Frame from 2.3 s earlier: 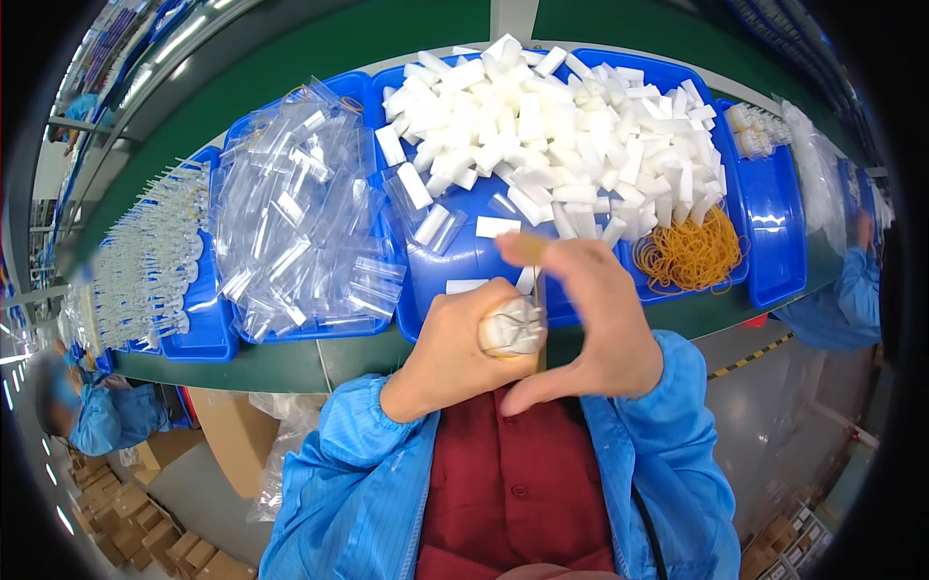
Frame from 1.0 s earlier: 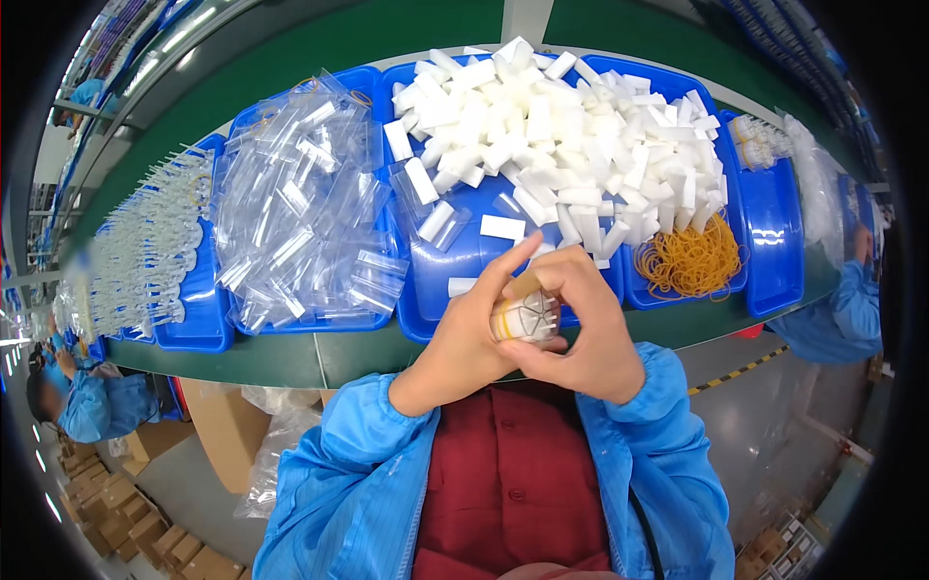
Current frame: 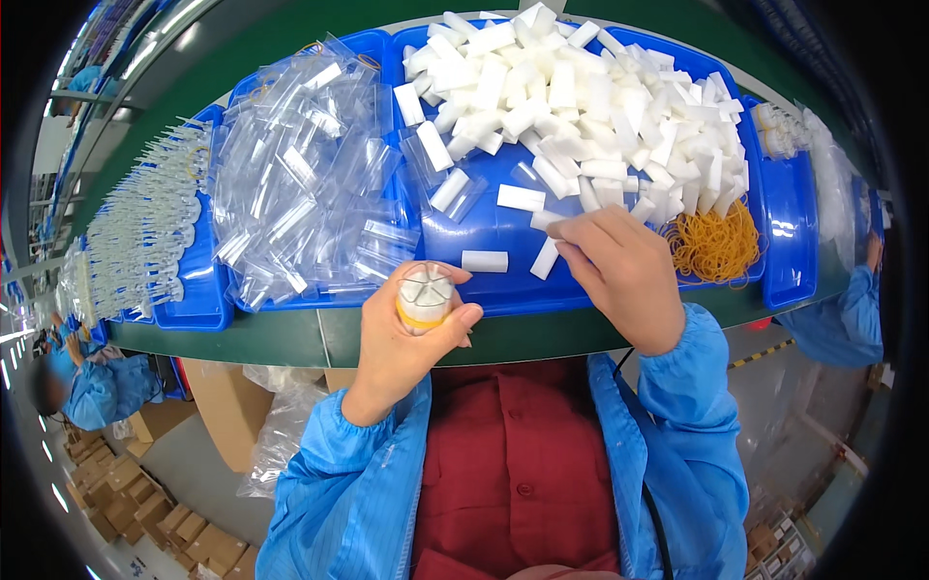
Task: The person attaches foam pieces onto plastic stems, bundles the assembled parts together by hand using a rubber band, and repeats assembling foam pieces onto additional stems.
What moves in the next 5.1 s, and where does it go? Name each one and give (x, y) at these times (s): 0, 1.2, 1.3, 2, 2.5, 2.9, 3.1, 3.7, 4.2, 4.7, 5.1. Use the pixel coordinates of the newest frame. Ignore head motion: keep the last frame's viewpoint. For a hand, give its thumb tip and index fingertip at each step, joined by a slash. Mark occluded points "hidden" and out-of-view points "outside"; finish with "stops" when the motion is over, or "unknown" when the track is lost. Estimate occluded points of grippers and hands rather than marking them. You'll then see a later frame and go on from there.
rubber-banded foam bundle: (425, 299) (478, 345) (478, 345) (503, 350) (511, 355) (514, 356) (513, 349) (518, 358) (516, 351) (518, 345) (528, 352)
metal tweezers: hidden (568, 315) (568, 315) (600, 301) (569, 323) (566, 306) (577, 319) (611, 289) (596, 295) (606, 295) (611, 287)
left hand: (483, 312)/(466, 279) (513, 372)/(505, 345) (515, 373)/(507, 347) (540, 385)/(529, 362) (543, 390)/(536, 374) (549, 389)/(540, 370) (549, 385)/(537, 366) (548, 397)/(532, 329) (548, 386)/(534, 336) (550, 384)/(545, 335) (548, 388)/(538, 317)
right hand: (575, 248)/(570, 233) (594, 345)/(585, 311) (596, 341)/(588, 308) (622, 293)/(616, 269) (587, 314)/(586, 289) (587, 291)/(582, 275) (590, 316)/(602, 297) (644, 271)/(632, 250) (620, 279)/(609, 263) (629, 286)/(629, 265) (645, 269)/(634, 254)

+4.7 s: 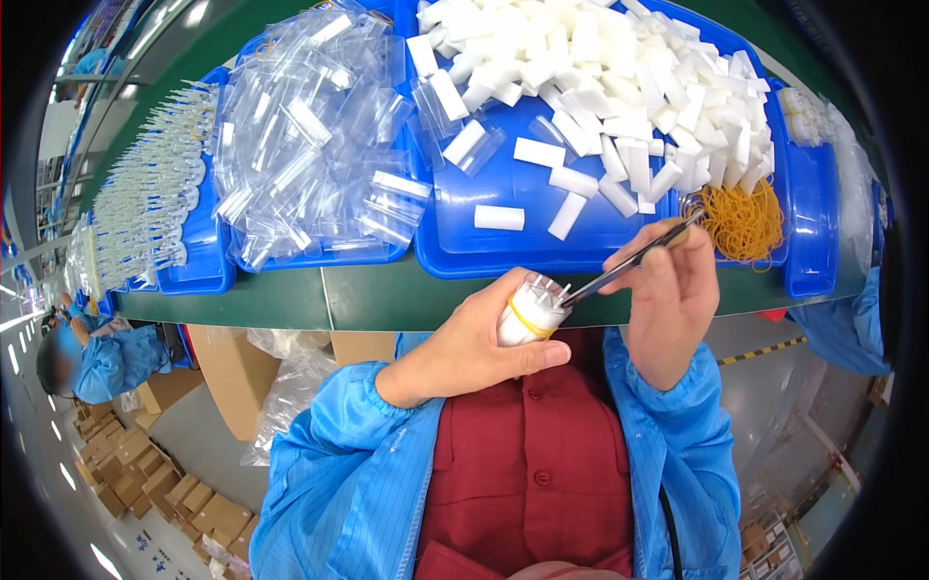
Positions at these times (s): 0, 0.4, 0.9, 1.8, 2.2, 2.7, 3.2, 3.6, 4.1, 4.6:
rubber-banded foam bundle: (533, 312) (543, 320) (519, 310) (530, 285) (561, 285) (563, 263) (770, 183) (805, 134) hidden hidden
metal tweezers: (630, 261) (635, 253) (655, 247) (557, 302) stops
left hand: (565, 355)/(562, 303) (562, 360)/(554, 283) (546, 349)/(539, 278) (554, 333)/(531, 224) (542, 337)/(552, 231) (563, 321)/(539, 216) (534, 275)/(538, 203) (377, 207)/(365, 172) (196, 220)/(191, 215) (196, 201)/(189, 191)
right hand: (655, 253)/(655, 231) (671, 237)/(659, 221) (673, 242)/(675, 214) (537, 343)/(563, 245) (561, 327)/(570, 225) (573, 297)/(576, 221) (762, 206)/(793, 173) (803, 141)/(819, 135) (861, 199)/(859, 179) (590, 239)/(570, 217)

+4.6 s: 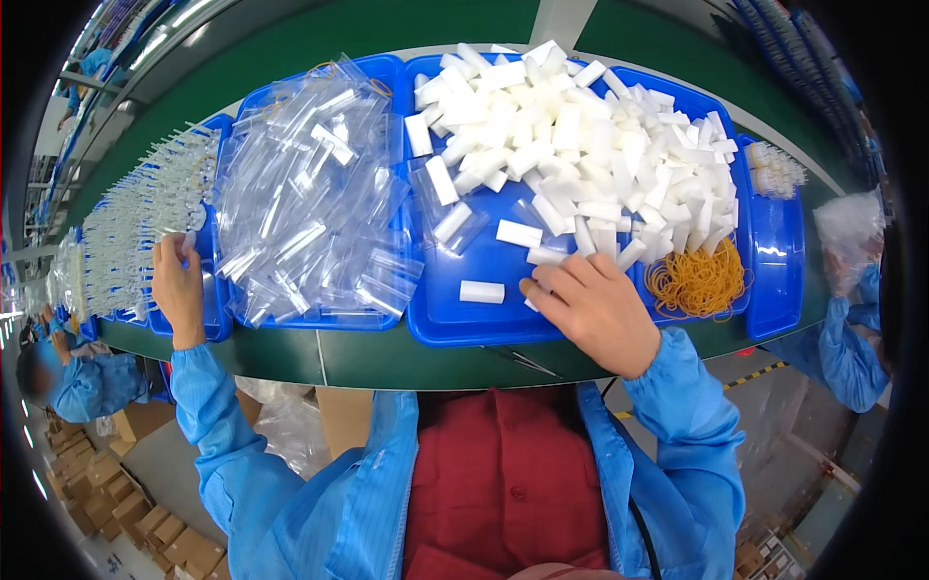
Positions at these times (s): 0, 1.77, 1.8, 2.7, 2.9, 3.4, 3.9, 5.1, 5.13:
plastic multi-stem holder: (180, 244) (456, 316) (448, 313) (507, 337) (496, 326) (476, 311) (497, 336) (471, 316) (468, 316)
white foam piece: (534, 300) (479, 312) (467, 308) (528, 337) (518, 328) (496, 307) (521, 334) (486, 310) (483, 310)
white foam piece: (482, 291) (482, 291) (482, 291) (544, 283) (528, 307) hidden hidden hidden hidden
white foam piece: (547, 257) hidden hidden hidden hidden (539, 257) (562, 254) (461, 302) (456, 302)
white foam piece: (518, 233) (518, 233) (518, 233) (518, 233) (518, 233) (518, 233) (518, 233) (491, 248) (488, 253)
left hand: (188, 248)/(181, 237) (449, 350)/(449, 338) (442, 349)/(440, 335) (492, 372)/(511, 355) (487, 363)/(503, 341) (474, 345)/(472, 327) (484, 365)/(494, 340) (467, 344)/(470, 330) (464, 344)/(470, 331)
right hand: (559, 307)/(542, 289) (510, 294)/(511, 266) (509, 288)/(513, 262) (565, 267)/(550, 244) (550, 290)/(539, 270) (562, 274)/(552, 256) (571, 262)/(561, 215) (519, 258)/(503, 233) (519, 263)/(501, 237)

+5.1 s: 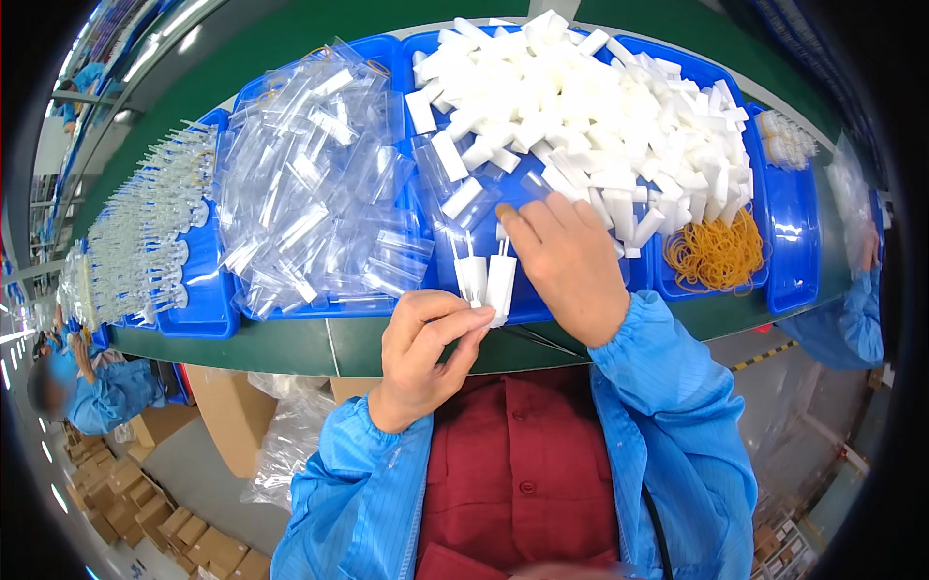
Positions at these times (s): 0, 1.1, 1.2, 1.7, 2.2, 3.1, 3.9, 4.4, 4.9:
plastic multi-stem holder: (485, 293) (478, 295) (465, 295) (493, 289) (530, 315) (521, 305) (515, 309) (509, 307) (487, 306)
white foam piece: (504, 228) (454, 281) (442, 284) (475, 275) (512, 300) hidden hidden hidden hidden
white foam piece: hidden hidden (598, 230) (551, 247) (566, 239) hidden hidden hidden hidden
left hand: (482, 323)/(488, 309) (476, 326)/(471, 309) (468, 326)/(465, 310) (491, 321)/(499, 308) (511, 359)/(531, 345) (502, 340)/(497, 299) (515, 348)/(506, 301) (509, 329)/(507, 292) (470, 318)/(469, 293)
right hand: (536, 237)/(517, 211) (565, 242)/(562, 226) (602, 244)/(603, 229) (572, 267)/(559, 234) (581, 239)/(568, 202) (535, 337)/(549, 324) (548, 337)/(549, 332) (535, 329)/(541, 302) (564, 226)/(560, 206)

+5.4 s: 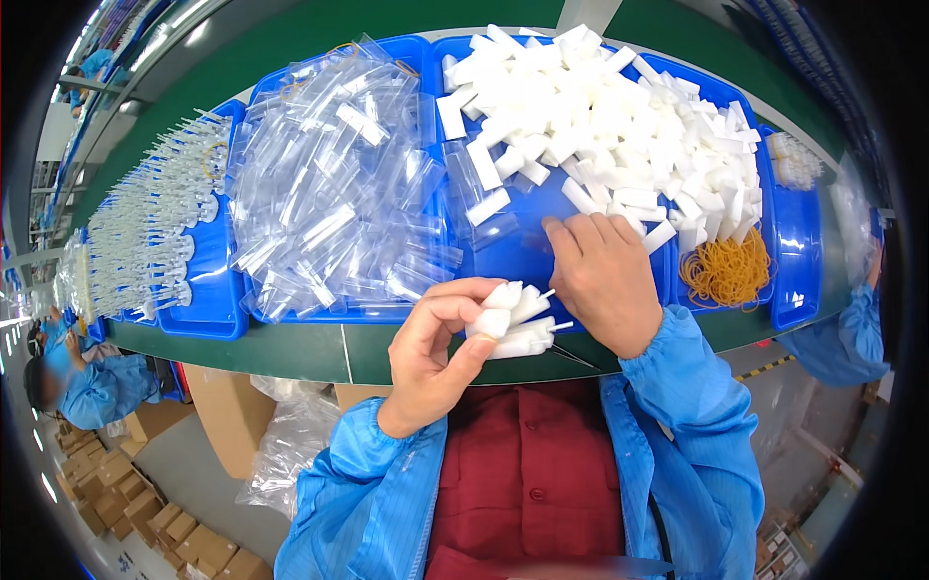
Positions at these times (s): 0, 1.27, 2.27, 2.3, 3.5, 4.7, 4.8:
plastic multi-stem holder: (511, 322) (530, 300) (532, 299) (532, 299) (542, 308) (546, 304) (550, 312)
clear plastic sleeve: hidden (581, 273) (575, 296) (574, 300) (577, 286) (563, 323) (563, 331)
left hand: (495, 339)/(484, 314) (524, 313)/(517, 294) (528, 315)/(531, 290) (528, 315)/(530, 290) (535, 324)/(533, 300) (529, 346)/(520, 295) (530, 348)/(526, 296)
right hand: (572, 253)/(556, 220) (588, 283)/(610, 261) (577, 299)/(609, 273) (576, 300)/(609, 274) (580, 289)/(603, 262) (567, 337)/(582, 299) (573, 342)/(587, 302)

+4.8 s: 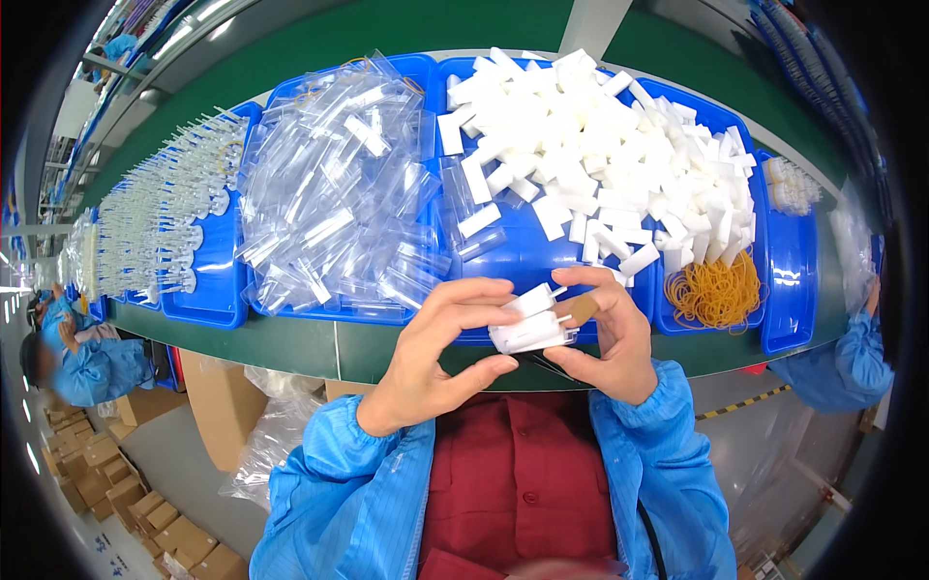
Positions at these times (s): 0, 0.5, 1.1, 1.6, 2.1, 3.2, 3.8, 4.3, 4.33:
plastic multi-stem holder: (528, 320) (480, 307) (489, 307) (507, 302) (510, 307) (525, 308) (515, 331) (488, 325) (489, 326)
clear plastic sleeve: hidden hidden (578, 251) (554, 279) (541, 298) (537, 320) hidden hidden hidden
left hand: (507, 354)/(504, 303) (490, 346)/(483, 313) (490, 338)/(486, 307) (506, 331)/(503, 301) (500, 326)/(501, 303) (501, 349)/(502, 315) (510, 361)/(515, 324) (489, 358)/(482, 325) (488, 359)/(480, 326)
right hand: (550, 351)/(565, 313) (539, 256)/(536, 233) (590, 258)/(576, 208) (562, 292)/(580, 241) (547, 306)/(575, 262) (578, 301)/(590, 264) (535, 364)/(548, 336) (492, 216)/(450, 183) (495, 223)/(455, 192)

